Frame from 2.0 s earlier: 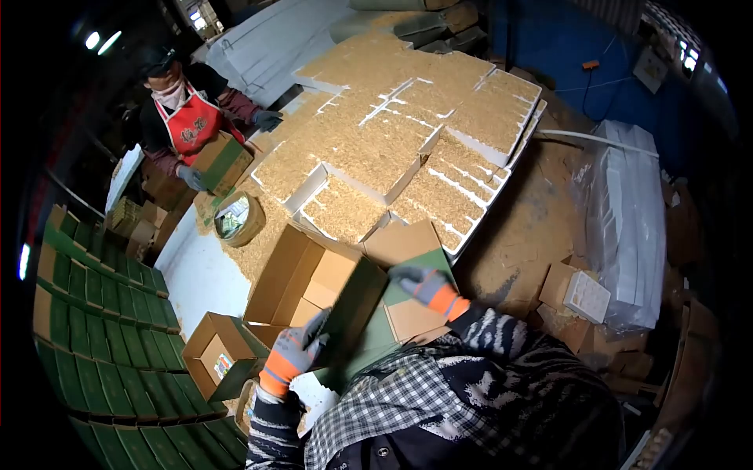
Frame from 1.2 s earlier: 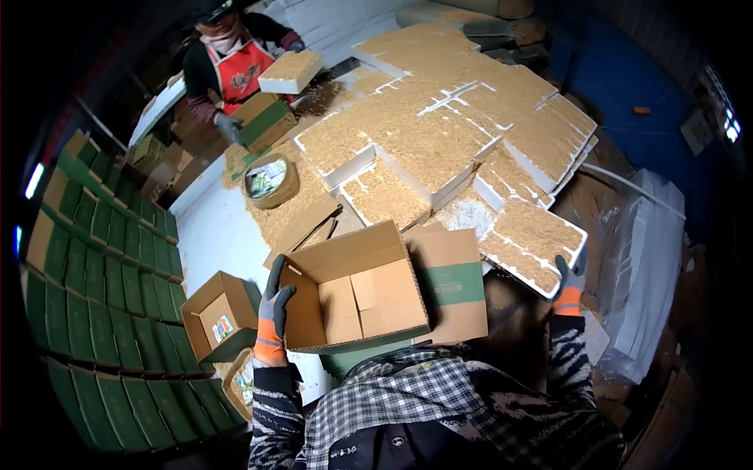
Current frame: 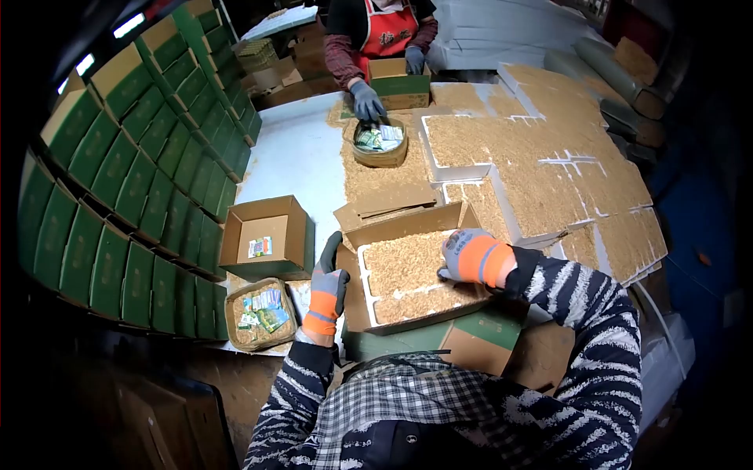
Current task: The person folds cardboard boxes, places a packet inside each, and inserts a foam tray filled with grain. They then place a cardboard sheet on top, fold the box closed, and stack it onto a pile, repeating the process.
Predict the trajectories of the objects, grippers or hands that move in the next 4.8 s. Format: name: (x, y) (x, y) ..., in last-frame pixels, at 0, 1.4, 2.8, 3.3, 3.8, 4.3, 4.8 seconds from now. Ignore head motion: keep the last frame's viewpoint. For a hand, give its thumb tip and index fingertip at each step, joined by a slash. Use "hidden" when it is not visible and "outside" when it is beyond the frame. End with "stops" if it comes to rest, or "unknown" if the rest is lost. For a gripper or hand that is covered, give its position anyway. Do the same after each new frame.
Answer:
green and brown cardboard box: (412, 270) (402, 282) (398, 281) (395, 285) (308, 201) (247, 228) (247, 228)
green and brown cardboard box: (471, 335) (471, 335) (471, 335) (471, 335) (471, 335) (471, 335) (442, 302)
brown cardboard sheet: hidden (397, 287) (394, 281) (394, 286) (291, 208) (238, 226) (238, 226)
small printed packet: hidden hidden (427, 297) (416, 313) (321, 233) (252, 226) (252, 226)
left hand: (342, 275)/(337, 235) (274, 297)/(269, 297) (363, 306)/(380, 290) (365, 294)/(350, 275) (228, 273)/(210, 260) (244, 286)/(217, 278) (397, 283)/(393, 258)
right hand: (449, 263)/(459, 253) (448, 325)/(436, 318) (490, 265)/(488, 239) (428, 297)/(444, 258) (356, 216)/(377, 185) (308, 253)/(312, 231) (381, 350)/(380, 313)

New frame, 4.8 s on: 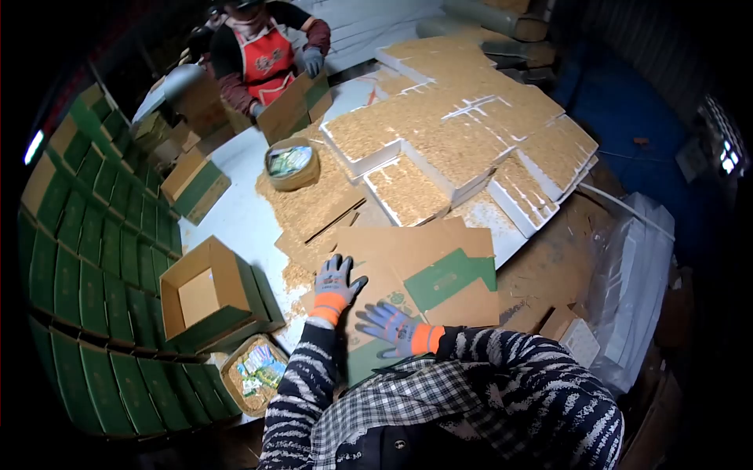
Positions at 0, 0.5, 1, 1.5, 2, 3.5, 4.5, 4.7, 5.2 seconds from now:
green and brown cardboard box: (412, 282) (399, 248) (411, 272) (403, 267) (369, 257) (393, 284) (374, 271) stops
white foam tray of grain: (451, 159) (451, 159) (451, 159) (451, 159) (451, 159) (368, 240) (376, 279) stops
left hand: (363, 281)/(348, 261) (367, 254)/(354, 237) (374, 243)/(376, 230) (312, 262)/(305, 244) (369, 291)/(365, 252) (314, 265)/(299, 250) (315, 289)/(301, 256) (317, 286)/(302, 257) (320, 280)/(299, 257)
right hand: (380, 346)/(360, 313) (436, 250)/(434, 218) (420, 316)/(416, 304) (425, 289)/(397, 259) (406, 298)/(398, 293) (406, 224)/(402, 171) (348, 188)/(335, 172) (356, 209)/(345, 197) (365, 185)/(363, 184)

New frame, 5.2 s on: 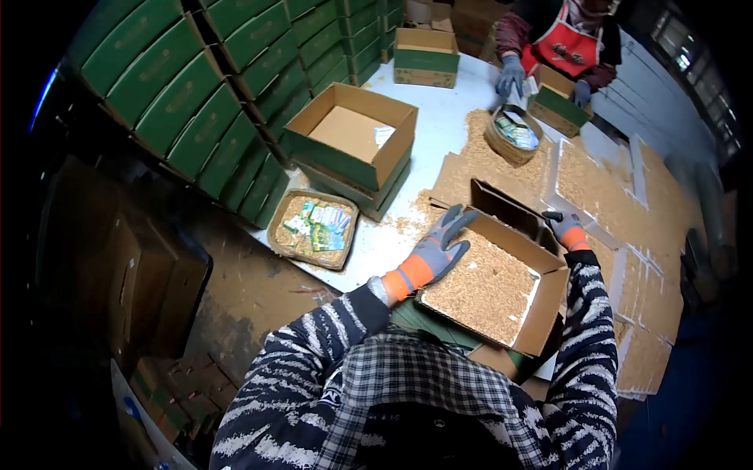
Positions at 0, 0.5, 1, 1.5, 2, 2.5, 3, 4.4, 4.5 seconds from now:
green and brown cardboard box: (494, 282) (497, 288) (497, 288) (497, 288) (497, 288) (489, 281) (498, 289) (345, 118) (336, 125)
brown cardboard sheet: (513, 209) (531, 201) (557, 198) (655, 261) (499, 283) (482, 283) (500, 303) (334, 109) (328, 114)
brown cardboard sheet: hidden hidden (515, 204) (510, 143) (511, 208) stops
small printed packet: hidden hidden hidden hidden hidden hidden (498, 289) (329, 129) (320, 130)
left hand: (466, 245)/(474, 212) (495, 204)/(494, 158) (515, 200)/(526, 162) (475, 158)/(480, 147) (403, 200)/(409, 187) (336, 220)/(331, 215) (460, 287)/(469, 281) (305, 166)/(292, 144) (304, 168)/(290, 146)
right hand: (550, 220)/(548, 216) (579, 236)/(576, 227) (582, 250)/(577, 241) (641, 297)/(645, 294) (519, 336)/(513, 327) (511, 316)/(510, 300) (554, 310)/(566, 291) (386, 145)/(415, 132) (376, 148)/(403, 134)

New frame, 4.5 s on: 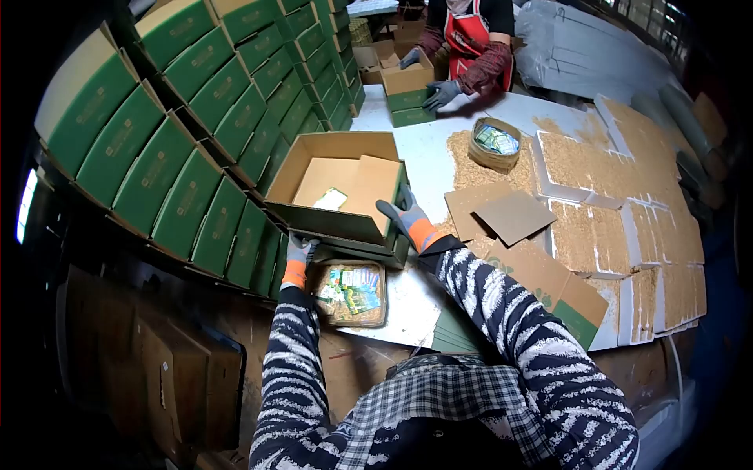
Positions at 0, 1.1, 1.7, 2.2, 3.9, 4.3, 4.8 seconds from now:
green and brown cardboard box: (529, 294) (576, 302) (555, 311) (566, 269) (527, 285) (529, 285) (533, 291)
white foam tray of grain: (606, 241) (606, 241) (606, 241) (606, 241) (609, 259) (613, 260) (631, 246)
left hand: (318, 238)/(298, 221) (549, 293)/(556, 269) (544, 287)/(551, 270) (481, 237)/(479, 216) (493, 254)/(486, 228) (496, 253)/(488, 226) (503, 243)/(492, 223)
right hand: (384, 201)/(401, 181) (580, 314)/(598, 289) (554, 335)/(561, 317) (593, 297)/(596, 271) (596, 292)/(598, 285) (612, 275)/(614, 285) (656, 295)/(664, 274)

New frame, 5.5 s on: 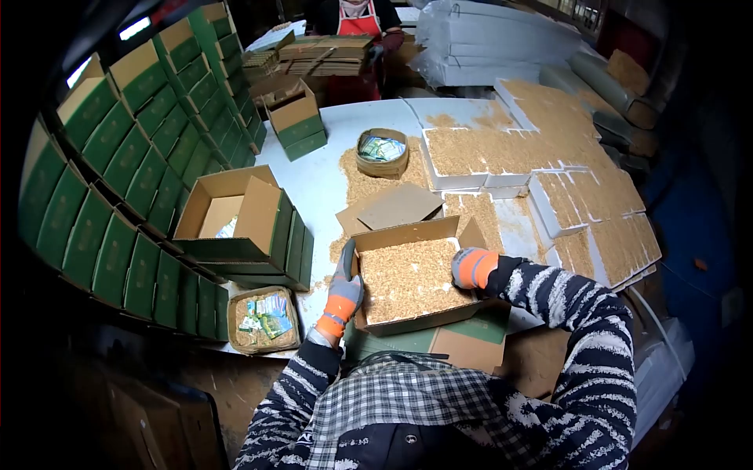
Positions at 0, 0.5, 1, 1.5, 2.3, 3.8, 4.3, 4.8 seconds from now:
green and brown cardboard box: (414, 278) (413, 281) (411, 281) (416, 282) (416, 280) (214, 197) stops
green and brown cardboard box: (459, 341) (459, 341) (459, 341) (459, 341) (459, 341) (459, 341) (433, 313) (429, 286)
brown cardboard sheet: (400, 206) (400, 206) (405, 185) (403, 285) (199, 197) stops
small printed packet: hidden hidden hidden hidden (411, 282) (203, 207) stops
left hand: (355, 278)/(350, 242) (367, 273)/(356, 242) (297, 286)/(290, 280) (280, 305)/(274, 304) (398, 305)/(412, 290) (208, 267)/(186, 265) (388, 287)/(378, 258) (406, 270)/(396, 253)
right hand: (456, 281)/(463, 274) (422, 194)/(413, 178) (453, 188)/(443, 179) (444, 323)/(435, 318) (478, 259)/(475, 239) (276, 221)/(278, 199) (381, 363)/(369, 330) (466, 291)/(473, 269)

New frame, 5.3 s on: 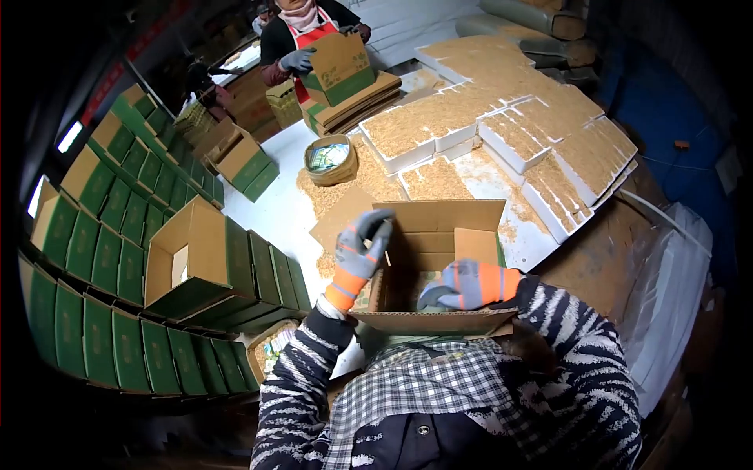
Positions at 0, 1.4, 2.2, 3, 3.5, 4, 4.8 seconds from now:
green and brown cardboard box: (435, 268) (390, 262) (382, 265) (393, 283) (377, 268) stops
white foam tray of grain: (435, 182) (435, 182) (448, 188) (369, 262) (384, 275) stops
brown cardboard sheet: (341, 220) (341, 220) (341, 220) (341, 220) (341, 220) (341, 220) (363, 269)
left hand: (388, 230)/(387, 214) (379, 306)/(384, 297) (329, 278)/(314, 262) (330, 281)/(308, 260) (326, 294)/(307, 264) (316, 295)/(303, 284) (285, 315)/(281, 308)
right hand: (445, 303)/(434, 294) (464, 219)/(482, 208) (466, 193)/(496, 193) (390, 239)/(391, 194) (378, 220)/(379, 215) (430, 207)/(430, 196) (421, 243)/(422, 247)

